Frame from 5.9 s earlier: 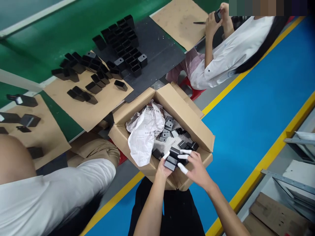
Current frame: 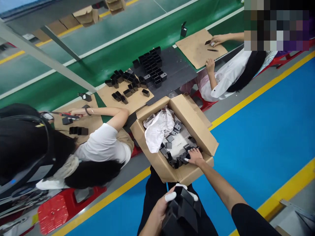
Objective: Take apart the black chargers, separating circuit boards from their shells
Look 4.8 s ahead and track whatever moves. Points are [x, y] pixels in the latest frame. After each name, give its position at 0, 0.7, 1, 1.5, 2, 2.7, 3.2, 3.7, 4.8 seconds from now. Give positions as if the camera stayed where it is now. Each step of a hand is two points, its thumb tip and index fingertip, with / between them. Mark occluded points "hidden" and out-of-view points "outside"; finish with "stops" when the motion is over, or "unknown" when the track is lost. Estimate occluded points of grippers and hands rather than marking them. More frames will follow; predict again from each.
bunch of black charger shells: [181, 213] [184, 209] [181, 207] [176, 209] [174, 210] [174, 212] [166, 224] outside hidden
row of black charger shells: hidden hidden hidden [181, 159] [180, 160] [180, 160] [189, 169] outside outside
left hand: [176, 193]/[185, 188] [177, 190]/[185, 186] [175, 188]/[183, 184] [170, 188]/[179, 181] [169, 190]/[177, 183] [168, 192]/[177, 185] [160, 204]/[172, 194] outside unknown
right hand: [188, 157]/[189, 152] [180, 153]/[182, 149] [177, 149]/[179, 146] [185, 157]/[188, 154] [185, 156]/[189, 155] [185, 156]/[188, 154] [191, 175]/[196, 166] outside outside

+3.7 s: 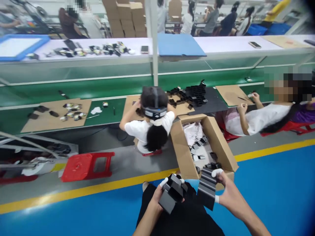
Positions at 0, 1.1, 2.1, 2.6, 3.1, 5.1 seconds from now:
bunch of black charger shells: [172, 193] hidden [76, 141] [63, 145] [49, 148] [30, 128]
row of black charger shells: [207, 188] [104, 154] [97, 143] [94, 155] [68, 141] [54, 125]
right hand: [209, 193]/[211, 178] [99, 154]/[105, 147] [92, 142]/[99, 139] [87, 156]/[95, 151] [60, 146]/[64, 135] [22, 130]/[26, 123]

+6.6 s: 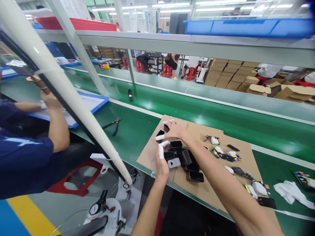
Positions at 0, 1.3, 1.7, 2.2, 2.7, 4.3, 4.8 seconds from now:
bunch of black charger shells: [174, 157] [182, 154] [179, 152] [180, 147] stops
row of black charger shells: [193, 165] [193, 165] [196, 158] [196, 151] stops
black charger shell: hidden [200, 145] [200, 145] [200, 145] [204, 145] [210, 197] [211, 183]
black charger shell: [160, 136] [146, 133] stops
left hand: [161, 145]/[168, 142] [175, 150]/[171, 142] [176, 148]/[167, 141] [169, 150]/[161, 146] [200, 162]/[199, 154] [238, 212]/[223, 189] [231, 191]/[221, 179]
right hand: [161, 137]/[164, 123] [196, 181]/[207, 165] [194, 171]/[194, 161] [213, 146]/[210, 143] [216, 146]/[214, 145] [262, 200]/[271, 191] [257, 197]/[254, 190]

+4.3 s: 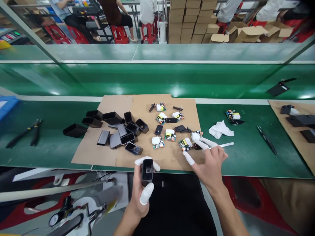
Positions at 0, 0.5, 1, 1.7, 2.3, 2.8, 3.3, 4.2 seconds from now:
black charger shell: [147, 170] [153, 155] [160, 165] [174, 188] [180, 199] [168, 194] [177, 176] [175, 192]
circuit board with black plug cover: [186, 144] [185, 148] [182, 149] [206, 209] [217, 235] [223, 216] [221, 207] outside
left hand: [153, 180]/[149, 161] [157, 160]/[153, 151] unknown
right hand: [189, 153]/[196, 142] [188, 151]/[187, 146] [175, 150]/[184, 143] outside/[204, 189] outside/[222, 213] outside/[228, 203] outside/[228, 195] outside/[230, 231]

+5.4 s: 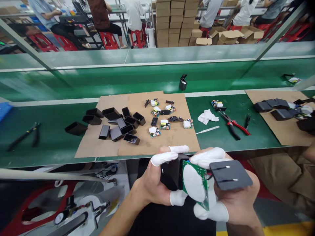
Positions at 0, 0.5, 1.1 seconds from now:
left hand: [191, 200]/[177, 157] [192, 202]/[177, 157] [195, 218]/[178, 157]

